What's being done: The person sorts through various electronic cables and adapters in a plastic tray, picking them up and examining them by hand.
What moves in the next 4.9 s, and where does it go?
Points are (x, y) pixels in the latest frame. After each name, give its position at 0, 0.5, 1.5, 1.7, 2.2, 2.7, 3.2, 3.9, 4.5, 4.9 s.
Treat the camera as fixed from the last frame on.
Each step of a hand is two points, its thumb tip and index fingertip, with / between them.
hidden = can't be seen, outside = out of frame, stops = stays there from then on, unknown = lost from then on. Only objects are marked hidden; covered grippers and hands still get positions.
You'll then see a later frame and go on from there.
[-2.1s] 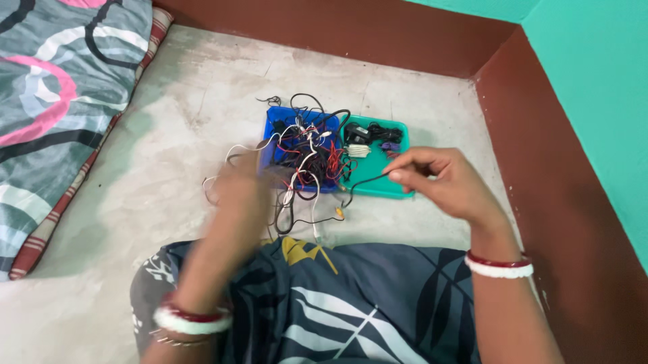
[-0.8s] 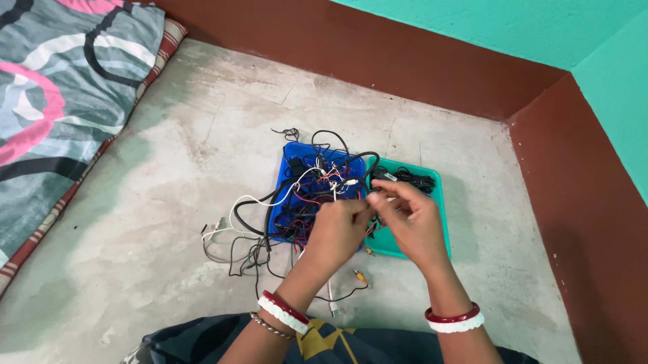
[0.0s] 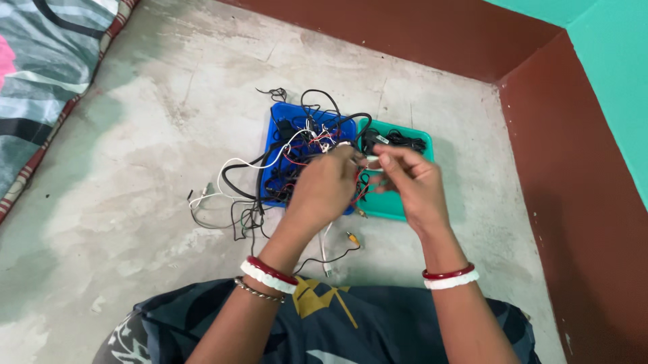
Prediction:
thin black cable with yellow RCA plug: (369, 170) (366, 168) (370, 173) (370, 172) (387, 176) (387, 163) (389, 159) (365, 213) (401, 146) (410, 155)
left hand: (351, 159)/(358, 156) (356, 165)/(365, 169) (368, 175)/(369, 178) (376, 178)/(376, 178) (373, 150)/(371, 156) (382, 166)/(385, 165) (382, 159)/(386, 184) (369, 220)/(352, 225) (362, 149)/(372, 156) (374, 164)/(386, 166)
right hand: (383, 167)/(378, 163) (385, 178)/(377, 162) (382, 179)/(372, 161) (391, 175)/(380, 164) (391, 165)/(390, 167) (397, 153)/(394, 149) (398, 154)/(383, 150) (375, 219)/(375, 210) (419, 145)/(415, 141) (427, 127)/(417, 128)

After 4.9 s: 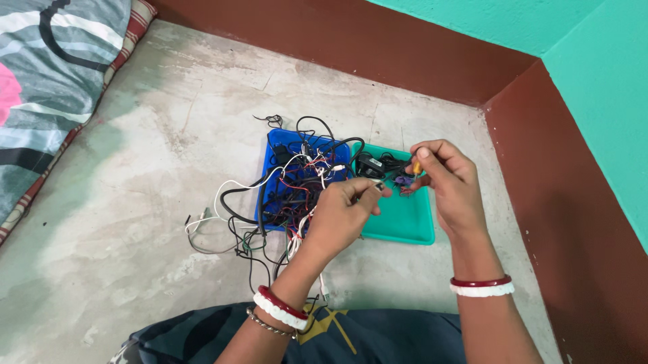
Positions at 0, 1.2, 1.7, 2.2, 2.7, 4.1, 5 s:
thin black cable with yellow RCA plug: (403, 178) (387, 186) (392, 193) (396, 192) (402, 186) (408, 188) (399, 183)
left hand: (370, 187)/(382, 189) (379, 188)/(382, 184) (381, 205)/(383, 212) (384, 193)/(394, 214) (389, 200)/(394, 215) (367, 179)/(376, 182) (388, 191)/(387, 200)
right hand: (418, 153)/(409, 154) (397, 165)/(394, 173) (403, 172)/(394, 171) (411, 180)/(391, 172) (407, 173)/(400, 176) (417, 174)/(409, 175) (406, 169)/(392, 168)

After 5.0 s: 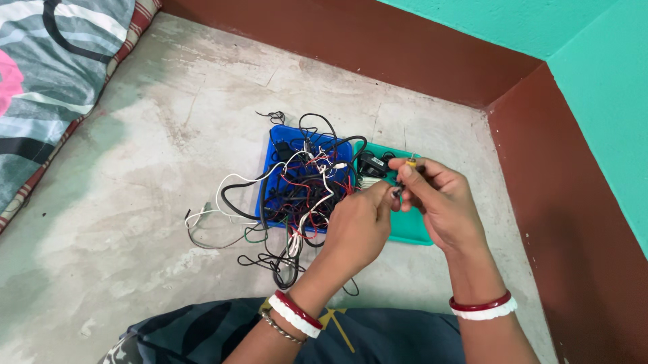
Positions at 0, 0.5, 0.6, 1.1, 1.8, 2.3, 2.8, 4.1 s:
thin black cable with yellow RCA plug: (402, 182) (402, 184) (403, 183) (394, 189) (403, 194) (399, 187) (405, 195) (415, 183)
left hand: (391, 190)/(389, 199) (389, 188)/(393, 207) (383, 188)/(385, 206) (386, 196)/(380, 201) (395, 192)/(402, 205) (391, 204)/(383, 206) (396, 195)/(406, 211) (386, 183)/(393, 181)
right hand: (410, 169)/(395, 167) (416, 161)/(400, 164) (415, 163)/(407, 151) (406, 203)/(396, 194) (419, 179)/(409, 179) (404, 190)/(395, 183) (415, 180)/(406, 183) (422, 170)/(412, 173)

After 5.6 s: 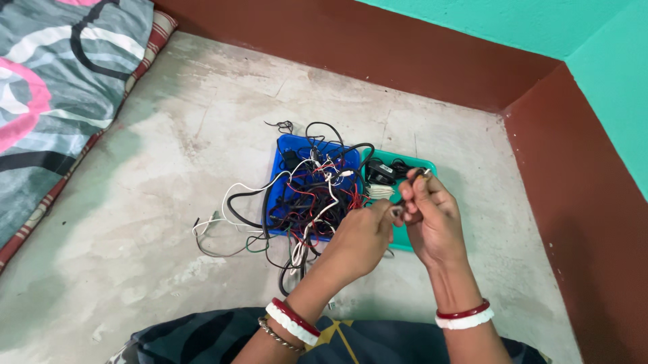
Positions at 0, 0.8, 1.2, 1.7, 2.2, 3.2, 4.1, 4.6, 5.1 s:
thin black cable with yellow RCA plug: (407, 194) (402, 228) (416, 214) (396, 210) (404, 213) (383, 232) (406, 210) (437, 215) (473, 198)
left hand: (391, 212)/(387, 221) (394, 230)/(386, 230) (380, 226)/(391, 224) (385, 234)/(386, 209) (392, 232)/(392, 227) (378, 232)/(369, 234) (382, 218)/(384, 216) (358, 216)/(371, 194) (167, 221)/(180, 203)
right hand: (420, 180)/(408, 178) (408, 233)/(405, 221) (417, 208)/(414, 208) (396, 214)/(392, 214) (406, 210)/(399, 212) (385, 243)/(379, 211) (411, 214)/(412, 203) (449, 203)/(444, 197) (581, 204)/(571, 204)

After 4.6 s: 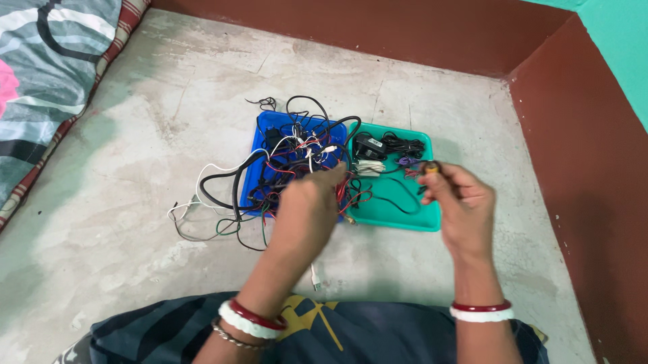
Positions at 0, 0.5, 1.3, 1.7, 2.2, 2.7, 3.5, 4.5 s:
thin black cable with yellow RCA plug: (417, 187) (455, 165) (395, 179) (389, 174) (384, 180) (403, 180) (370, 180) (387, 193)
left hand: (332, 191)/(344, 167) (136, 204)/(150, 186) (365, 187)/(366, 184) (372, 208)/(372, 173) (363, 218)/(366, 205) (377, 203)/(377, 205) (349, 193)/(352, 200) (368, 184)/(369, 176)
right hand: (432, 174)/(427, 167) (579, 167)/(569, 168) (405, 187)/(402, 176) (403, 172)/(393, 170) (395, 175)/(383, 172) (394, 180)/(390, 179) (372, 191)/(396, 149) (399, 179)/(389, 178)

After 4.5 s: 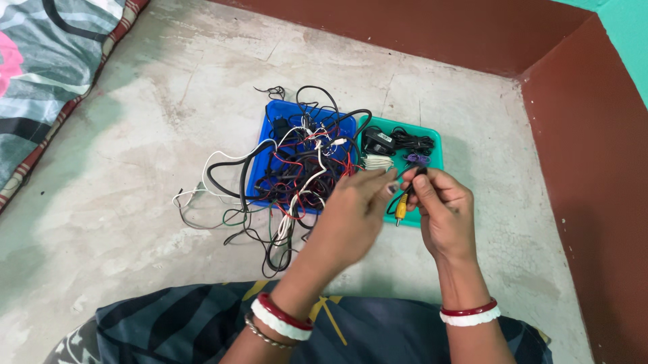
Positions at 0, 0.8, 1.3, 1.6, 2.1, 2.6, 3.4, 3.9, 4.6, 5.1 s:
thin black cable with yellow RCA plug: (407, 193) (409, 186) (412, 194) (413, 196) (392, 185) (373, 205) (394, 197) (412, 183) (407, 185) (421, 187)
left hand: (391, 183)/(390, 175) (404, 206)/(397, 212) (405, 214)/(403, 224) (396, 199)/(403, 224) (374, 205)/(372, 203) (374, 204)/(362, 212) (371, 193)/(358, 199) (397, 211)/(391, 182) (393, 209)/(386, 211) (397, 207)/(398, 220)
right hand: (419, 179)/(408, 177) (423, 178)/(413, 180) (418, 185)/(408, 188) (422, 187)/(414, 191) (395, 198)/(409, 157) (372, 219)/(366, 188) (394, 198)/(386, 193) (420, 175)/(408, 176) (408, 184)/(393, 175) (419, 182)/(412, 181)

